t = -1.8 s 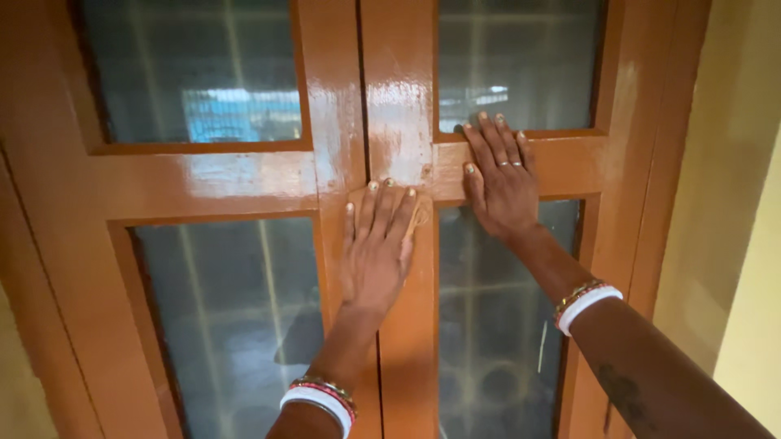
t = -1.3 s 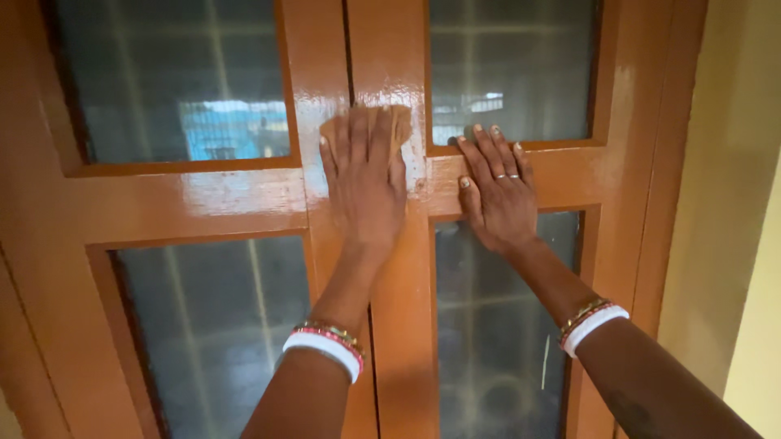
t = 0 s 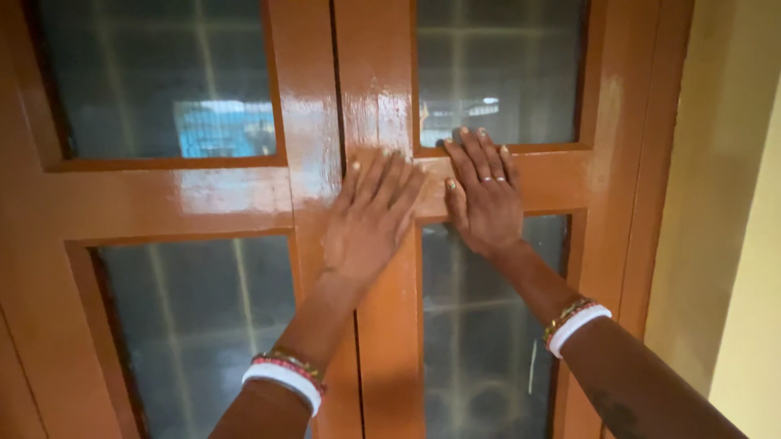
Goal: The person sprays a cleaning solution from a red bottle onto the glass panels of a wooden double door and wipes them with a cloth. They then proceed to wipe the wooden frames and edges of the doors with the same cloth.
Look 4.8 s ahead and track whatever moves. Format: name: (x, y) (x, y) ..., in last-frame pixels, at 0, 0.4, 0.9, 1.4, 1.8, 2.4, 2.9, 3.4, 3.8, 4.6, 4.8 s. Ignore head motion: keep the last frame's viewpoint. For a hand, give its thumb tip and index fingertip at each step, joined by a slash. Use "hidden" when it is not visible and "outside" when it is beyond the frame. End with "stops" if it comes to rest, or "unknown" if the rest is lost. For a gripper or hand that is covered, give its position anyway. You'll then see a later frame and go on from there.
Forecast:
orange-brown wiping cloth: (384, 176) (378, 141) (373, 157) (359, 232) (350, 161) (338, 226) (332, 265) (366, 160) (369, 295) (487, 163) (388, 175)
left hand: (406, 208)/(416, 162) (402, 171)/(397, 123) (400, 184)/(362, 129) (304, 208)/(280, 161) (305, 210)/(285, 163) (295, 208)/(285, 162) (298, 206)/(274, 160) (312, 213)/(274, 158) (316, 214)/(280, 159) (356, 212)/(329, 170) (356, 213)/(329, 169)
right hand: (452, 180)/(451, 141) (453, 176)/(450, 137) (370, 185)/(366, 135) (359, 277)/(334, 230) (350, 207)/(322, 147) (344, 265)/(315, 221) (341, 307)/(306, 266) (380, 196)/(346, 141) (392, 323)/(345, 292) (475, 187)/(489, 136) (384, 210)/(381, 159)

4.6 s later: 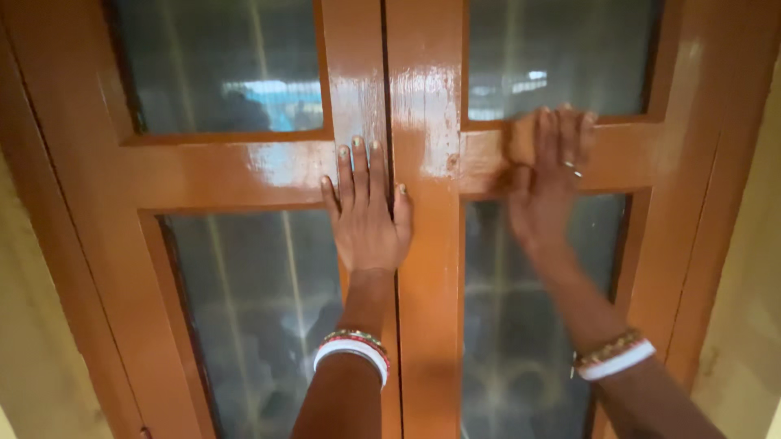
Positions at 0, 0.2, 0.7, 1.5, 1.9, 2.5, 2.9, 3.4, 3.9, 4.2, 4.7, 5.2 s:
orange-brown wiping cloth: (538, 139) (433, 153) (554, 146) (578, 155) (597, 146) (639, 148) (488, 156) (638, 148) (484, 163) (576, 153) (625, 154) (648, 149)
left hand: (399, 190)/(373, 147) (399, 191)/(373, 146) (399, 191)/(375, 147) (420, 194)/(412, 137) (467, 189)/(452, 138) (461, 189)/(448, 140) (459, 188)/(445, 138) stops
right hand: (524, 165)/(541, 110) (427, 188)/(426, 136) (542, 172)/(561, 117) (571, 193)/(584, 130) (569, 176)/(602, 121) (619, 183)/(651, 121) (493, 194)/(496, 129) (616, 182)/(647, 116) (486, 199)/(481, 136) (575, 189)/(581, 125) (611, 190)/(644, 125) (638, 185)/(659, 120)

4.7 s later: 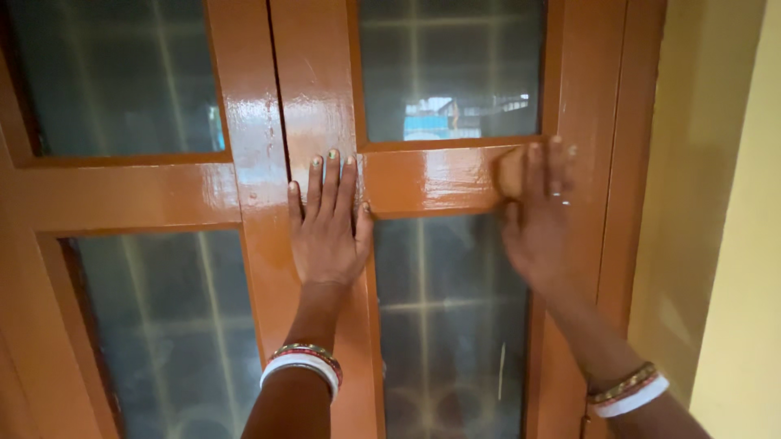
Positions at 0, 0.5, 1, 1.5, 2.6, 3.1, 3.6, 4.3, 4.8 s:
orange-brown wiping cloth: (524, 172) (544, 167) (551, 202) (566, 105) (586, 86) (579, 175) (570, 217) (573, 163) (568, 255)
left hand: (361, 209)/(347, 160) (362, 210)/(350, 160) (369, 208)/(355, 158) (438, 132)/(424, 81) (435, 131)/(424, 84) (436, 129)/(425, 82) (436, 131)/(425, 89) (436, 130)/(428, 83) (376, 203)/(372, 155)
right hand: (516, 207)/(536, 145) (540, 203)/(548, 140) (544, 241)/(558, 177) (562, 130)/(576, 62) (576, 117)/(604, 54) (565, 204)/(595, 145) (564, 246)/(582, 187) (566, 194)/(576, 140) (557, 283)/(573, 229)

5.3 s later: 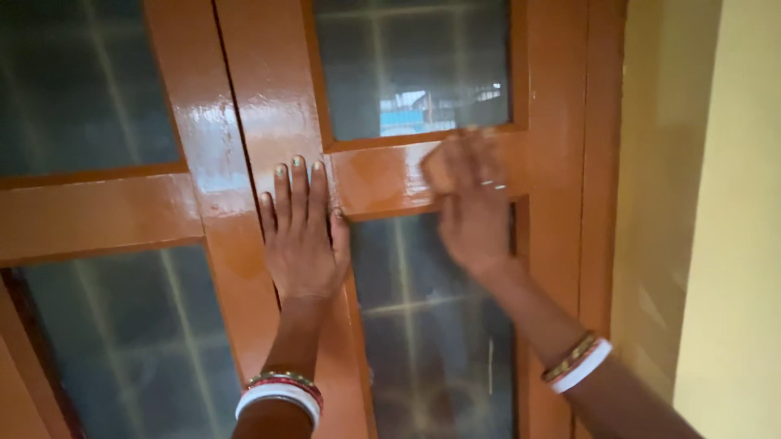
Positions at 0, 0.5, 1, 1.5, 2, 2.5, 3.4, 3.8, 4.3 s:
orange-brown wiping cloth: (451, 166) (438, 166) (532, 189) (393, 177) (546, 160) (364, 180) (336, 179) (274, 219) (275, 247)
left hand: (334, 215)/(315, 166) (329, 218)/(306, 169) (328, 215)/(306, 167) (328, 217)/(307, 167) (329, 217)/(306, 168) (330, 219)/(308, 169) (221, 220)/(204, 173) (217, 222)/(203, 171) (213, 227)/(208, 177)
right hand: (456, 194)/(453, 137) (448, 205)/(444, 136) (519, 210)/(540, 160) (405, 207)/(384, 148) (536, 190)/(556, 133) (376, 211)/(364, 151) (333, 209)/(338, 147) (291, 257)/(257, 197) (287, 284)/(245, 237)

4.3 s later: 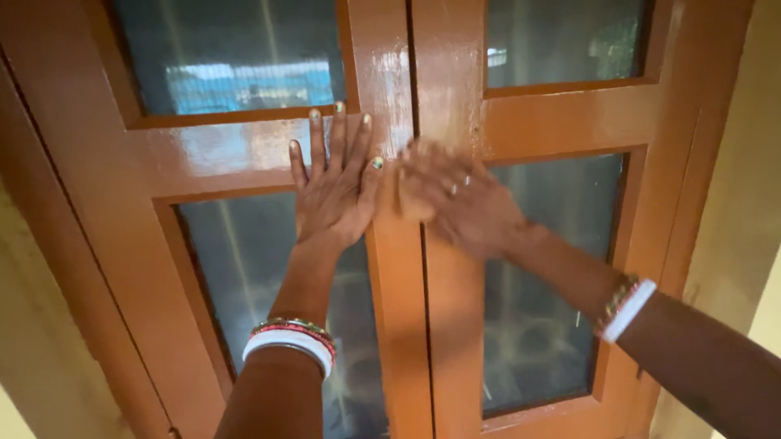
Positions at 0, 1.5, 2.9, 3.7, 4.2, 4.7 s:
orange-brown wiping cloth: (427, 187) (394, 289) (418, 216) (388, 251) (436, 139) (436, 276)
left hand: (375, 165)/(364, 118) (371, 163)/(353, 117) (378, 170)/(355, 118) (376, 163)/(351, 116) (381, 170)/(351, 115) (403, 214)/(386, 158)
right hand: (432, 222)/(402, 176) (407, 307)/(371, 280) (431, 246)/(402, 201) (397, 292)/(367, 246) (450, 170)/(417, 124) (452, 291)/(416, 265)

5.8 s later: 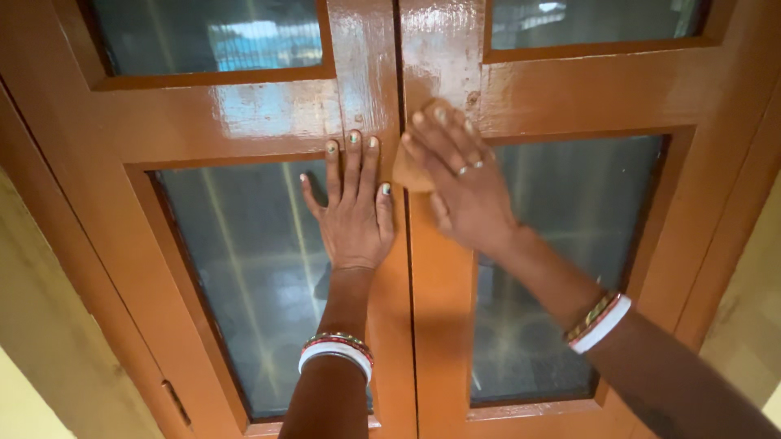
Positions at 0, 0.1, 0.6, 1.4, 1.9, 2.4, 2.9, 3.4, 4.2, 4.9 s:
orange-brown wiping cloth: (427, 154) (431, 181) (434, 216) (435, 228) (417, 195) (435, 110) (585, 98) (498, 101) (680, 90) (442, 81)
left hand: (382, 186)/(370, 139) (380, 187)/(370, 141) (379, 188)/(372, 140) (379, 190)/(372, 141) (378, 190)/(372, 142) (377, 191)/(369, 145) (442, 163)/(424, 109) (449, 161)/(430, 105) (446, 161)/(425, 107) (427, 157)/(386, 111)
right hand: (439, 186)/(411, 135) (434, 213)/(409, 165) (449, 249)/(413, 203) (442, 264)/(414, 217) (430, 224)/(398, 176) (440, 150)/(416, 82) (578, 136)/(588, 63) (491, 145)/(497, 72) (656, 131)/(688, 57) (448, 127)/(426, 53)

